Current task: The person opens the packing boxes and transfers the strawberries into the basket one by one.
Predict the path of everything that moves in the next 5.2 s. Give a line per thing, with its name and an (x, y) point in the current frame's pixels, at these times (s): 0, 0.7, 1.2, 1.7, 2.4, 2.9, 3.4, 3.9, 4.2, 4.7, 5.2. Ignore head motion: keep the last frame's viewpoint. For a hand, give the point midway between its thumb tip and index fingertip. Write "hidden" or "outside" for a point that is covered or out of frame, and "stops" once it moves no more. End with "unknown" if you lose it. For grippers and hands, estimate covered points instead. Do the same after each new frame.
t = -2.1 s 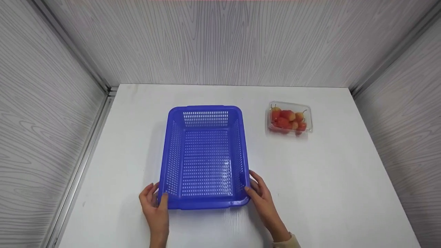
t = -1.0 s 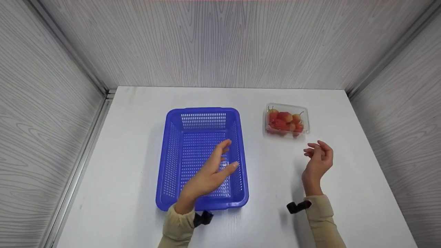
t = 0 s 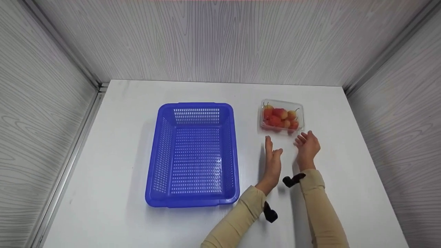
clear plastic clamshell fruit box: (282, 117) (281, 117) (282, 122) (283, 131) (286, 148) (285, 159) stops
left hand: (271, 139) (264, 127) (266, 133) (264, 143) (269, 162) (268, 174) (271, 178) (265, 173) stops
right hand: (304, 128) (296, 125) (299, 130) (301, 139) (307, 157) (308, 169) (291, 169) (267, 175) (265, 174) stops

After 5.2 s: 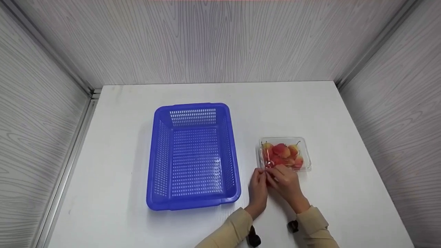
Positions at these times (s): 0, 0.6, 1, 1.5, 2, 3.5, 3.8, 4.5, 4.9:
right hand: (263, 169) (261, 168) (262, 167) (262, 164) (266, 158) (299, 104) (297, 111) (294, 122) (293, 127)

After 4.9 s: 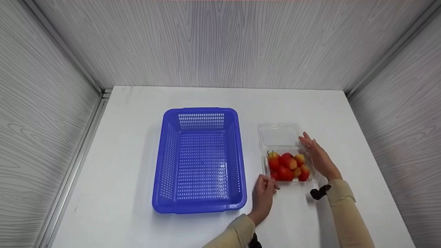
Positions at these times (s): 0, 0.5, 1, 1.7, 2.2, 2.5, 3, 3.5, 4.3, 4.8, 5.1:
small red fruit with stem: hidden hidden hidden hidden hidden hidden (276, 163) (279, 161) (271, 145) (252, 130) (237, 125)
left hand: (270, 177) (272, 185) (262, 216) (164, 137) (157, 143) (158, 148) stops
right hand: (302, 136) (306, 138) (293, 144) (269, 158) (270, 159) (269, 159) (271, 160) (273, 156) (267, 141) (249, 126) (233, 121)

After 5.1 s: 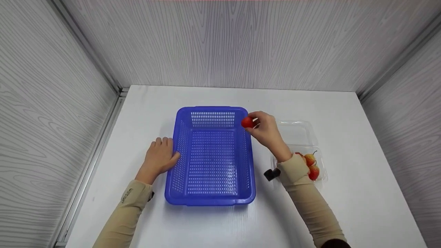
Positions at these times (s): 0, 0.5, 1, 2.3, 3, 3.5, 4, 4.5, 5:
small red fruit with stem: (247, 123) (220, 123) (207, 134) (204, 139) stops
right hand: (244, 119) (217, 120) (204, 132) (201, 136) (200, 134) (200, 134) (212, 117) (249, 123) (279, 147)

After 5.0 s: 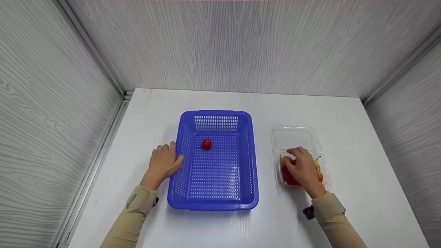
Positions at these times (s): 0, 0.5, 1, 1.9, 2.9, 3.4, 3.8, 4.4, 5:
yellow-red fruit with stem: (285, 161) (285, 161) (285, 160) (286, 160) (277, 146) (266, 140) (250, 131) (226, 131) (221, 140)
right hand: (283, 151) (281, 157) (282, 157) (282, 156) (273, 142) (261, 136) (246, 128) (223, 128) (218, 138)

